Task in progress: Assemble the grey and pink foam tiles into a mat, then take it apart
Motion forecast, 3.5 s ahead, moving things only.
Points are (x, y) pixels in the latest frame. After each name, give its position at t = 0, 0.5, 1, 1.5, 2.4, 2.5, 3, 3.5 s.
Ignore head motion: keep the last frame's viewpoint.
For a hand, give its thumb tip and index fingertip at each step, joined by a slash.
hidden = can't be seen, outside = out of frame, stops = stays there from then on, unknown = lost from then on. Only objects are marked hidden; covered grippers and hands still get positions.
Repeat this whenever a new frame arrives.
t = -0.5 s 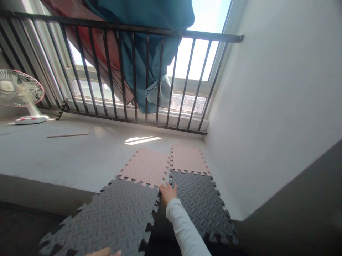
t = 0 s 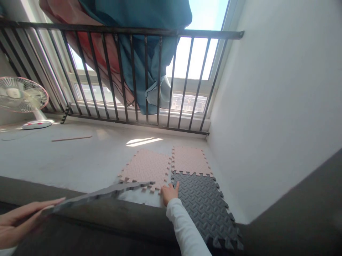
grey foam tile: (202, 204) (196, 200) (197, 201) stops
right hand: (165, 193)/(160, 193) (188, 203)/(185, 189) (219, 219)/(213, 208) (213, 221)/(206, 212) (209, 220)/(203, 214) (209, 220)/(203, 214) (209, 221)/(203, 214) (211, 223)/(205, 215)

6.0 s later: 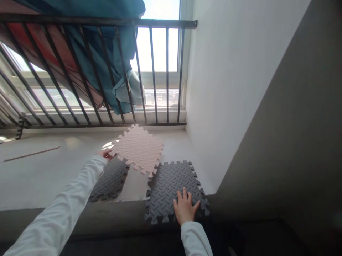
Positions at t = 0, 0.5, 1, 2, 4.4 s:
grey foam tile: (175, 188) (175, 186) (176, 185) (176, 186) (90, 176)
pink foam tile: hidden (88, 178) (89, 179) (92, 180) (101, 186)
right hand: (177, 199)/(176, 192) (178, 202)/(178, 193) (179, 203)/(179, 193) (179, 203)/(179, 194) (187, 196)/(184, 188)

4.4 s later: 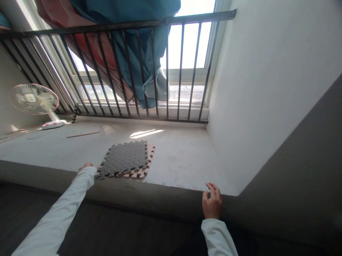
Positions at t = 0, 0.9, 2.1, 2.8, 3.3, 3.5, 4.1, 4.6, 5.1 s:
grey foam tile: (124, 158) (127, 159) (129, 159) (130, 158) (130, 158) (130, 158) (165, 164) (188, 172) (194, 171)
left hand: (100, 165)/(97, 164) (137, 173)/(137, 172) (135, 176)/(135, 174) (137, 175)/(135, 174) (137, 173)/(136, 173) (137, 174)/(136, 173) (182, 182)/(181, 180) (174, 187)/(168, 179) (178, 189)/(177, 179)

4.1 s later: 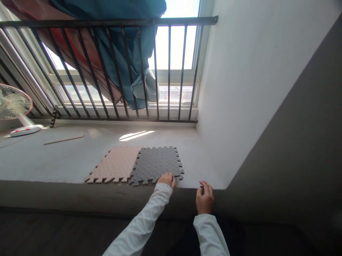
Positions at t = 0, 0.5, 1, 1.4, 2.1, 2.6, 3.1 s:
grey foam tile: (157, 164) (180, 171) (185, 170) (192, 169) stops
left hand: (173, 182)/(173, 179) (166, 188)/(161, 179) (170, 189)/(169, 178) (178, 186)/(176, 176) (176, 185)/(174, 176) (178, 184)/(175, 175) (158, 178)/(156, 170)
right hand: (201, 189)/(199, 182) (204, 190)/(201, 182) (201, 191)/(198, 183) (201, 191)/(197, 183) (201, 192)/(197, 184) (198, 191)/(195, 184) (195, 193)/(193, 185)

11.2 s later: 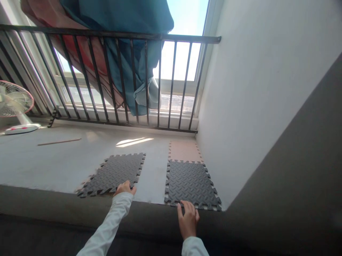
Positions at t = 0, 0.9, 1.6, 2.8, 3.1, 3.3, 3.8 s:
grey foam tile: (115, 173) (145, 175) (144, 175) (143, 177) stops
left hand: (134, 187)/(131, 187) (164, 201)/(161, 196) (165, 196)/(167, 193) (169, 191)/(170, 188) (168, 185)/(168, 179) (169, 181)/(169, 176) (171, 174)/(171, 168)

